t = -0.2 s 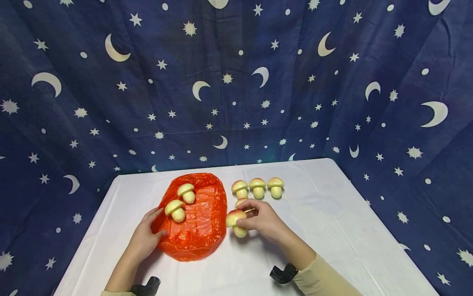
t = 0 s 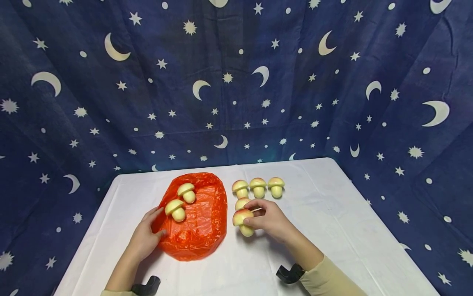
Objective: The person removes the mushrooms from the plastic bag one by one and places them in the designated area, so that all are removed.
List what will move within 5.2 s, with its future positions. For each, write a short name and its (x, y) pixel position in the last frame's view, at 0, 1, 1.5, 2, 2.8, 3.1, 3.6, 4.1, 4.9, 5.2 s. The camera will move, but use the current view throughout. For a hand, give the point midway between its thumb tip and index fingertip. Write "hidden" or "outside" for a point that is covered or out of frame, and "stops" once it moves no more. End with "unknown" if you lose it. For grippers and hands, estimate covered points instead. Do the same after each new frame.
yellow toy mushroom: (245, 221) (264, 210) (264, 208) (263, 205) stops
right hand: (245, 217) (266, 205) (266, 202) (265, 200) (265, 199) (267, 198) (270, 197) (270, 193) (251, 195) (238, 197)

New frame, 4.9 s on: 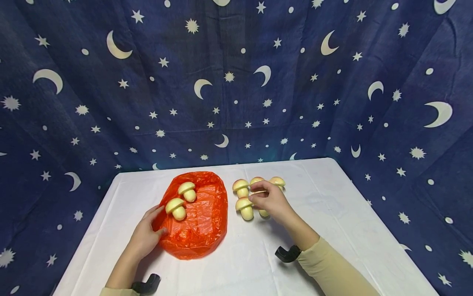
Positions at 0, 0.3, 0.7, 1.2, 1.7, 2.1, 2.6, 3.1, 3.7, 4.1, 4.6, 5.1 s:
right hand: (251, 194) (239, 196) (224, 199) (213, 203) (205, 204) (198, 205) (189, 205) (183, 206) stops

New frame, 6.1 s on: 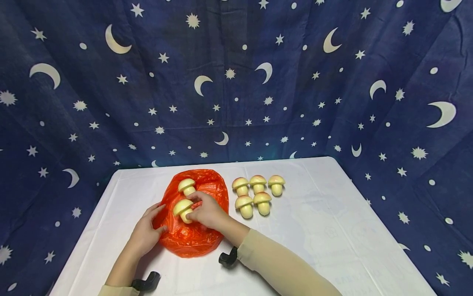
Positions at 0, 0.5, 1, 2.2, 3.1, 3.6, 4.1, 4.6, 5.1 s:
yellow toy mushroom: (184, 210) (193, 204) (201, 203) (232, 200) (259, 201) (271, 201) (280, 199) (284, 198) (285, 202)
right hand: (187, 209) (196, 204) (204, 202) (237, 199) (263, 200) (276, 200) (284, 198) (289, 198) (289, 201)

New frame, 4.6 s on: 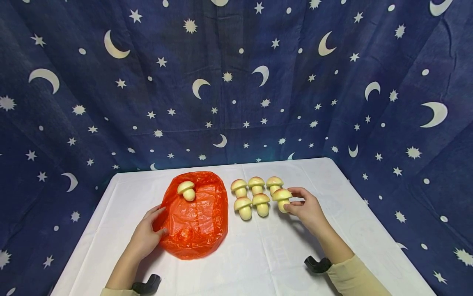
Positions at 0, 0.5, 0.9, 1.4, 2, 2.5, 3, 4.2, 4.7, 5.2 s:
right hand: (287, 198) (288, 201) (287, 202) (286, 202) (285, 203) (285, 202) (290, 200) (285, 192) (274, 191) (258, 186)

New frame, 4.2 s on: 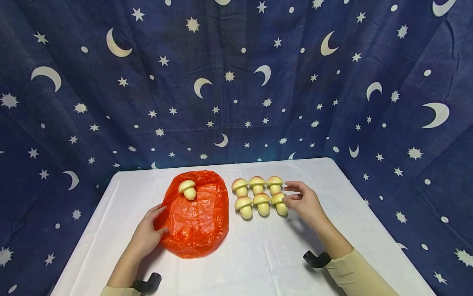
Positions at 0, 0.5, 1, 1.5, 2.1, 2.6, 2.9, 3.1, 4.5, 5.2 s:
right hand: (286, 192) (275, 190) (259, 185) (241, 184) (226, 182) (215, 183) (208, 184) (206, 184) (193, 186) (191, 185)

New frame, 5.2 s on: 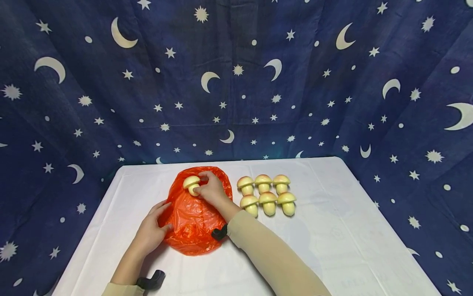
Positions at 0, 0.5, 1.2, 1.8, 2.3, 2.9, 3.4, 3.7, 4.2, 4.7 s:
yellow toy mushroom: (192, 185) (192, 186) (190, 187) (189, 186) (190, 184) (197, 185) (207, 189) (213, 192) (222, 197) (234, 207)
right hand: (196, 183) (195, 183) (194, 184) (192, 184) (193, 183) (201, 184) (211, 188) (218, 190) (227, 197) (239, 206)

